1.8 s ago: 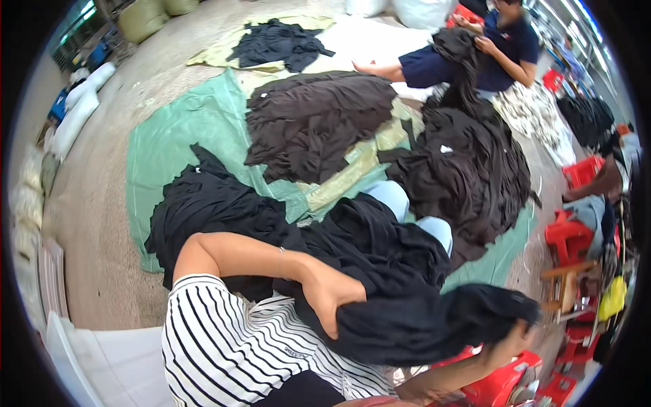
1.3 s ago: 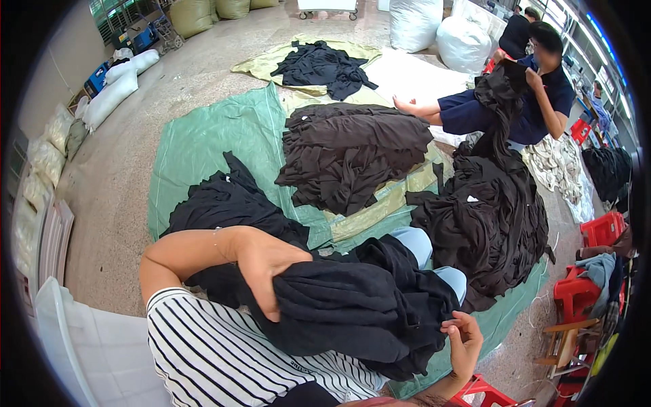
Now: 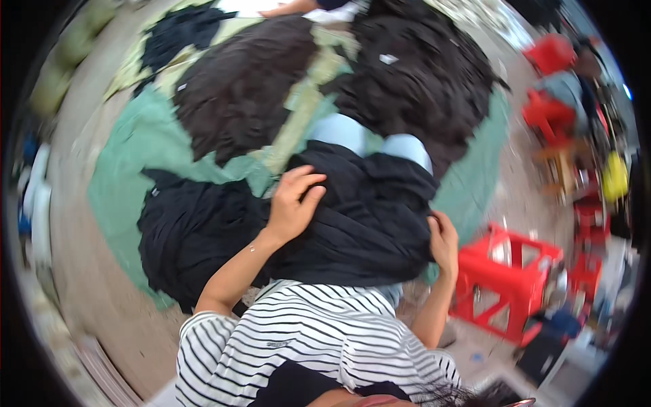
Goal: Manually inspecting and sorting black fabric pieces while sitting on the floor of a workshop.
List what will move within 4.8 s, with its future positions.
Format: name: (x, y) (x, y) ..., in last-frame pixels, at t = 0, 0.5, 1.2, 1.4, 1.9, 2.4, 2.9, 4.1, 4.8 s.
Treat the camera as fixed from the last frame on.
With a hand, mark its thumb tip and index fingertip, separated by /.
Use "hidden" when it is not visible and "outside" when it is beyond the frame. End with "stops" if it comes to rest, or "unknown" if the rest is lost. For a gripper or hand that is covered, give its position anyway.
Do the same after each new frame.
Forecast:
black garment: (361, 224) (381, 222) (380, 213) (389, 215) (386, 225) (386, 223) (389, 221) (389, 220) (381, 222)
left hand: (320, 189)/(319, 178) (373, 220)/(376, 212) (418, 179)/(414, 162) (423, 177)/(418, 155) (418, 177)/(417, 163) (413, 170)/(412, 175) (416, 183)/(417, 184) (418, 180)/(418, 187) (396, 185)/(388, 184)
right hand: (430, 219)/(432, 211) (439, 198)/(446, 183) (447, 164)/(449, 163) (460, 186)/(462, 184) (531, 291)/(534, 293) (534, 301)/(538, 295) (536, 298)/(539, 300) (431, 188)/(434, 191) (532, 280)/(531, 282)

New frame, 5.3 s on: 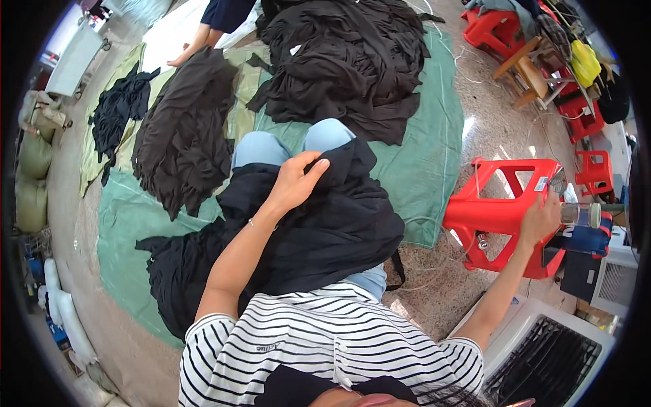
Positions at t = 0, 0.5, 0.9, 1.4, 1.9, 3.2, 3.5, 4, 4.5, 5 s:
black garment: (331, 209) (310, 198) (293, 194) (75, 271) (259, 271) (286, 254) (286, 247) (290, 230) (295, 250) (282, 251)
left hand: (326, 162)/(322, 159) (309, 129)/(313, 121) (300, 108)/(303, 100) unknown
right hand: (540, 193)/(550, 185) (345, 185)/(344, 176) (319, 167)/(324, 154) (52, 197)/(27, 168) (277, 231)/(281, 222) (322, 227)/(319, 222) (320, 235)/(319, 229) (317, 230)/(319, 225) (308, 236)/(313, 238) (303, 234)/(305, 232)

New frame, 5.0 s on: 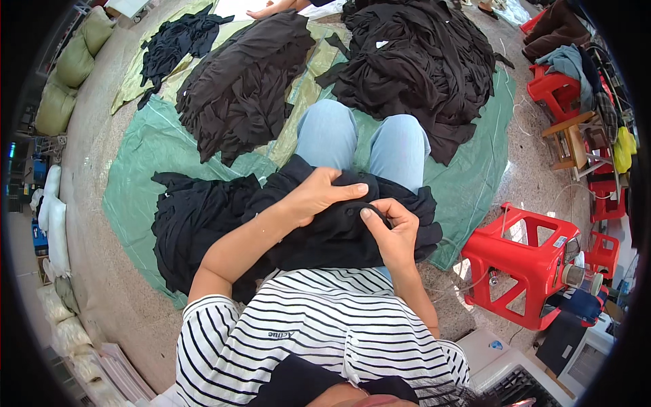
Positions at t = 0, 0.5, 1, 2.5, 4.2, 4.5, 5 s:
black garment: (336, 222) (338, 215) (353, 226) (355, 218) (346, 208) stops
left hand: (359, 175)/(364, 189) (364, 152)/(372, 163) (379, 191)/(362, 190) (345, 198)/(343, 203) (345, 228)/(345, 223) (346, 230)/(347, 223) (354, 212)/(351, 214)
right hand: (364, 211)/(365, 210) (356, 217)/(364, 212) (370, 229)/(379, 220) (355, 218)/(362, 211) (356, 232)/(359, 224) (356, 232)/(359, 223) (363, 209)/(364, 214)

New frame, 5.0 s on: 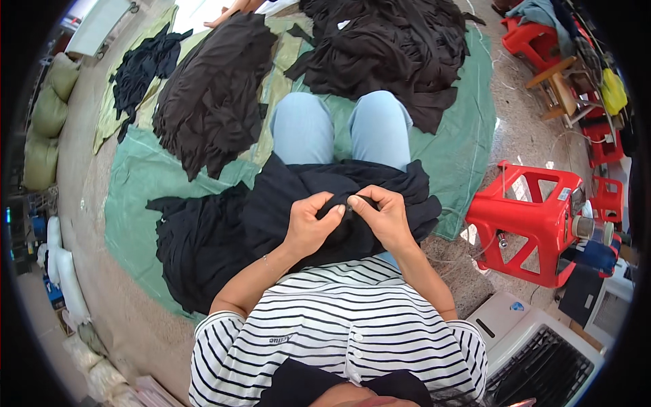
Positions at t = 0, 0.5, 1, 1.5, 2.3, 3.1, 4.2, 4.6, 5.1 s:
black garment: (331, 203) (316, 211) (321, 209) (325, 213) (318, 207) (321, 214) (68, 100) hidden hidden
left hand: (342, 206)/(340, 209) (342, 207)/(330, 222) (320, 163)/(330, 171) (343, 194)/(343, 197) (335, 210)/(335, 211) (338, 204)/(338, 207) (119, 66)/(114, 57) outside outside
right hand: (351, 200)/(353, 206) (322, 240)/(323, 233) (340, 228)/(344, 221) (352, 210)/(355, 208) (347, 218)/(347, 209) (347, 205)/(346, 207) (379, 160)/(376, 155) (391, 172)/(389, 167) (403, 179)/(402, 174)

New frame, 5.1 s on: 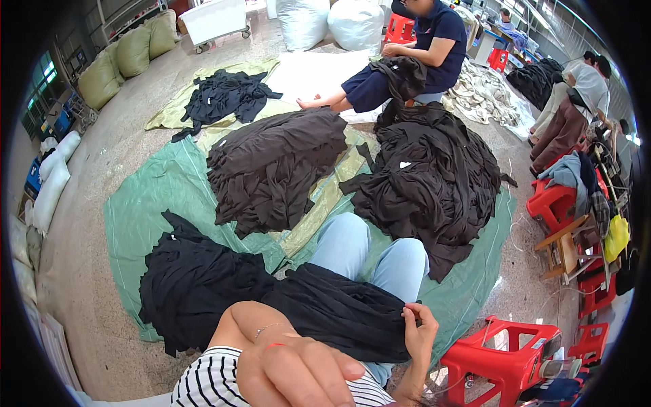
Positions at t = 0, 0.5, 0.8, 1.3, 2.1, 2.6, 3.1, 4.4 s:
black garment: (346, 310) (346, 310) (361, 323) (373, 334) (396, 383) (372, 334) (365, 293) (364, 290)
left hand: outside outside/(352, 406) (374, 321)/(378, 317) (372, 351)/(390, 325) (290, 373)/(301, 362) (144, 253)/(200, 208) (367, 288)/(370, 285) (391, 288)/(382, 283)
right hand: (409, 310)/(409, 306) (419, 326)/(422, 317) (416, 328)/(419, 315) (422, 346)/(422, 339) (533, 401)/(544, 399) (561, 346)/(566, 343) (422, 314)/(432, 305) (444, 261)/(450, 254)

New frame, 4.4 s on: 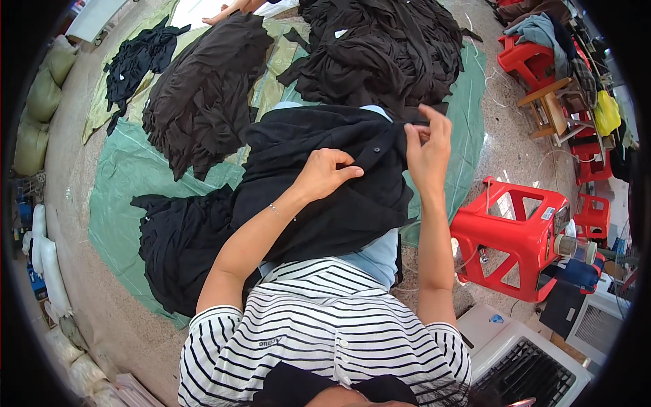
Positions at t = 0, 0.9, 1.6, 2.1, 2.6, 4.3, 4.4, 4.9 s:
black garment: (331, 183) (306, 175) (221, 229) (227, 224) (303, 178) (346, 179) (340, 179) (329, 178)
left hand: (360, 171)/(350, 168) (356, 190)/(356, 192) (358, 194)/(357, 201) (358, 205)/(354, 201) (343, 202)/(346, 201) (360, 207)/(356, 214) (358, 211)/(354, 217) (357, 222)/(354, 216)
right hand: (414, 124)/(419, 115) (362, 204)/(363, 199) (364, 203)/(366, 199) (362, 208)/(363, 203) (356, 201)/(359, 198) (366, 220)/(371, 213) stops

